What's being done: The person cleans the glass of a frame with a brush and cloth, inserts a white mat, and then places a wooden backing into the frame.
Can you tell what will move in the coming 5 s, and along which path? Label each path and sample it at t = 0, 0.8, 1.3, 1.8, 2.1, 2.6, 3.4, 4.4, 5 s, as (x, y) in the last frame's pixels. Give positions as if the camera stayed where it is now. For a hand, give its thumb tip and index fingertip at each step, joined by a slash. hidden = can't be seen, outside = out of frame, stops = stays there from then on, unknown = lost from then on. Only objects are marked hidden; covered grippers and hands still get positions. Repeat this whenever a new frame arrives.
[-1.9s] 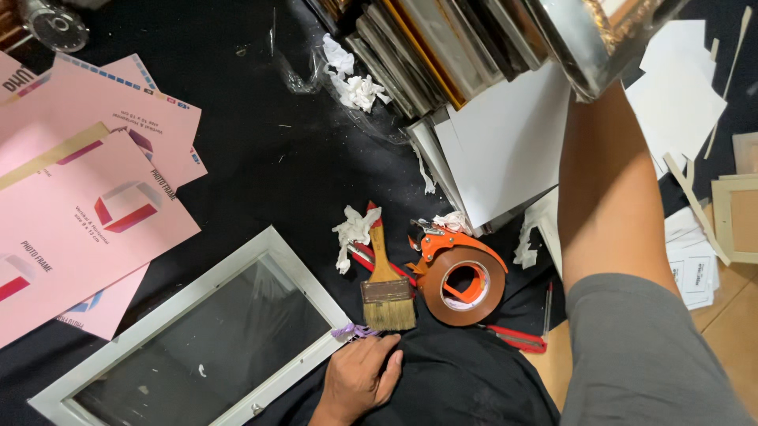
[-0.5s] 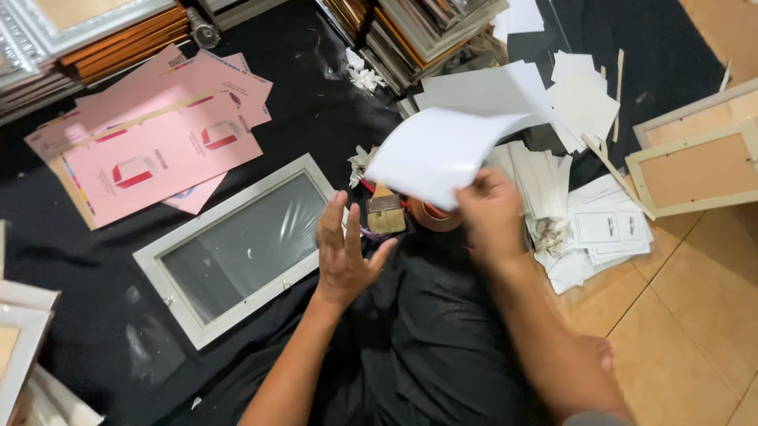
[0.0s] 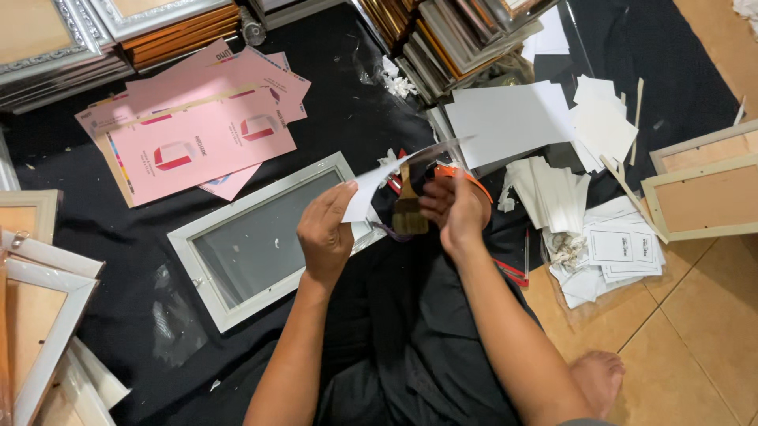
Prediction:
white paper sheet: (397, 169) (414, 187) (331, 190) (310, 198) (295, 197) (307, 213) (287, 232) stops
left hand: (345, 202)/(360, 187) (356, 216)/(342, 175) (306, 181)/(314, 196) (256, 229)/(258, 232) (219, 296)/(192, 286) (235, 331)/(186, 308) (237, 332)/(210, 301) (235, 330)/(209, 299) (224, 330)/(171, 314)
right hand: (459, 173)/(434, 181) (458, 175)/(453, 155) (438, 180)/(403, 184) (385, 203)/(386, 195) (364, 184)/(364, 177) (363, 187)/(362, 180) (355, 212)/(355, 190) (374, 186)/(384, 172) (392, 193)/(413, 175)

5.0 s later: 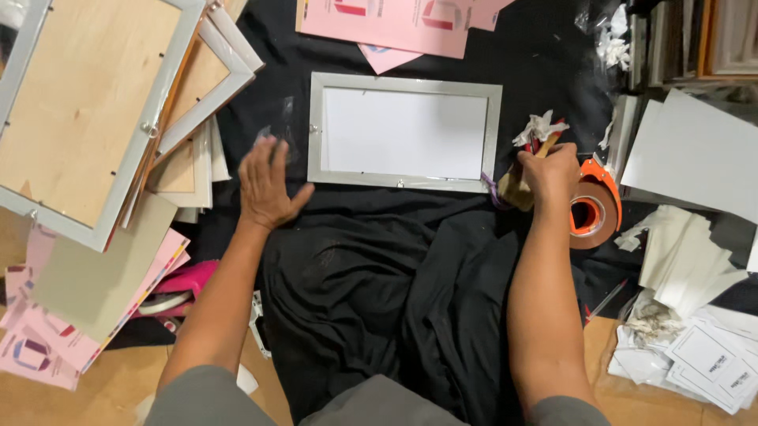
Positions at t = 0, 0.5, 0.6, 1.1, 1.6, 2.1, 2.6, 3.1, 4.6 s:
clear plastic film: (272, 130) (266, 131) (274, 130) (273, 116) (272, 109) (269, 116) (277, 120) (427, 140) (421, 139)
paintbrush with red-tipped handle: (523, 175) (545, 160) stops
left hand: (311, 183)/(282, 143) (266, 160)/(233, 156) (270, 162)/(240, 152) (250, 137)/(261, 160) (274, 134)/(272, 138) (280, 136)/(268, 146) (236, 135)/(242, 135) (425, 163)/(424, 159) (330, 168)/(329, 131)
right hand: (519, 158)/(551, 154) (492, 149)/(509, 142) (488, 149)/(506, 139) (491, 146)/(512, 138) (492, 144)/(507, 139) (486, 143)/(501, 140) (485, 142)/(498, 139) (488, 116)/(478, 127) (469, 144)/(501, 140)

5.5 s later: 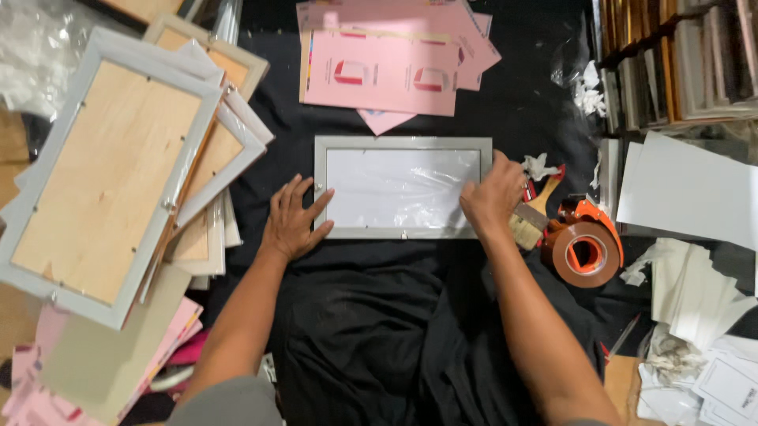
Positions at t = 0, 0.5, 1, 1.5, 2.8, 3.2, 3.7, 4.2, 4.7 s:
wooden backing board: (303, 69) (303, 69) (403, 80) (386, 87) (595, 119) (568, 123) (567, 132) (431, 174) (368, 167)
pink sheet with two red logos: (381, 73) (381, 73) (338, 58) (350, 47) (434, 39) stops
left hand: (332, 222)/(332, 190) (331, 221)/(330, 189) (331, 221)/(330, 189) (330, 220)/(330, 188) (330, 218)/(313, 176) (332, 218)/(313, 174) (333, 219)/(314, 178) (318, 159)/(309, 153) (314, 136)/(303, 133)
right hand: (469, 181)/(491, 154) (437, 104)/(449, 105) (418, 85)/(453, 80) (397, 97)/(445, 88) (661, 139)/(652, 132) (632, 140)/(635, 131) (623, 165)/(627, 159) (514, 193)/(515, 179) (487, 171)/(497, 169)

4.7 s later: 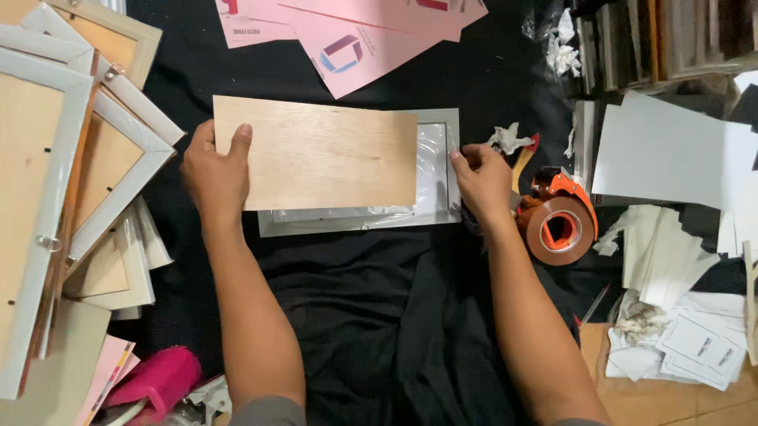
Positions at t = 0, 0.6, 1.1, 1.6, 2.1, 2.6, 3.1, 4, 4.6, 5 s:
wooden backing board: (317, 155) (312, 170) (320, 173) (330, 168) (336, 161) (345, 169) (354, 170) (352, 176) stops
left hand: (241, 128)/(227, 125) (249, 171)/(216, 164) (264, 183)/(226, 166) (274, 173)/(240, 155) (274, 163)/(240, 141) (278, 165)/(254, 159) (282, 166)/(268, 166) (289, 170)/(259, 157) (292, 172)/(266, 157) (292, 171)/(266, 159)
right hand: (453, 152)/(463, 148) (432, 169)/(463, 146) (412, 170)/(460, 147) (403, 182)/(461, 147) (407, 180)/(459, 150) (414, 186)/(458, 147) (424, 184)/(457, 148) (315, 125)/(313, 117) (314, 124)/(324, 127) (313, 125)/(327, 125)

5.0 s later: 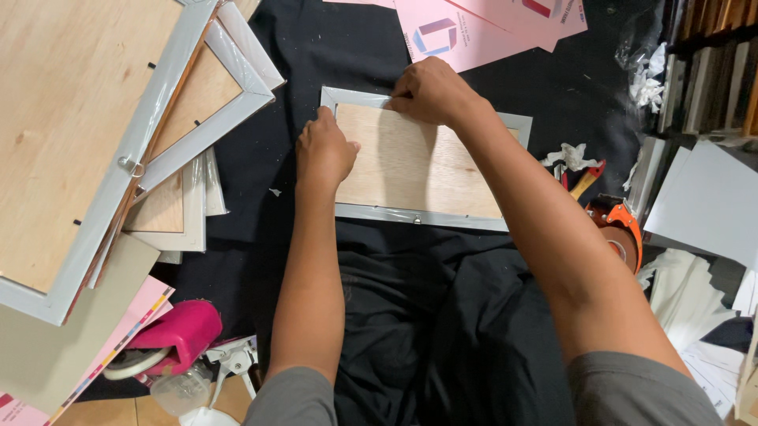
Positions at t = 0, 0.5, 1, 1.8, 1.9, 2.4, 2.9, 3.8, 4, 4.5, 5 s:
paintbrush with red-tipped handle: (584, 183) (584, 183) (584, 183) (588, 208) (621, 200) (586, 198) (572, 244) (561, 251) (563, 242) (564, 225) (560, 221)
left hand: (355, 145)/(332, 126) (344, 145)/(320, 124) (344, 154)/(305, 123) (456, 186)/(451, 152) (453, 190)/(451, 155) (453, 193)/(451, 158) (453, 191)/(453, 155) (453, 192)/(453, 156) (453, 192)/(454, 157) (431, 173)/(416, 134) (368, 146)/(330, 106)
right hand: (391, 102)/(405, 105) (468, 189)/(481, 166) (463, 200)/(492, 163) (578, 189)/(611, 182) (604, 186)/(619, 176) (536, 174)/(528, 194) (488, 223)/(492, 215) (481, 223)/(487, 221) (478, 214)/(485, 214) stops

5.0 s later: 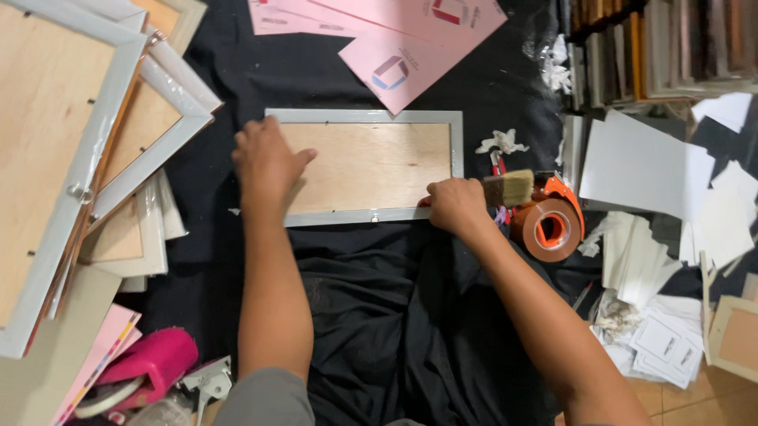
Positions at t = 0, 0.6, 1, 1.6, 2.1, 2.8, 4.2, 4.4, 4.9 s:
paintbrush with red-tipped handle: (486, 192) (532, 191) (466, 189) (398, 210) (396, 212) (390, 197) (361, 145) (398, 129) (397, 111)
left hand: (313, 156)/(273, 125) (284, 147)/(249, 109) (288, 171)/(243, 143) (290, 177)/(258, 155) (290, 178)/(258, 155) (308, 248)/(297, 205) (305, 246)/(296, 204) (303, 244)/(297, 203) (297, 230)/(297, 202)
right hand: (427, 200)/(435, 202) (497, 160)/(493, 160) (433, 187)/(429, 180) (348, 218)/(340, 207) (344, 211)/(349, 207) (335, 201)/(335, 196) (319, 169)/(315, 165) (349, 130)/(340, 123) (354, 118)/(343, 123)

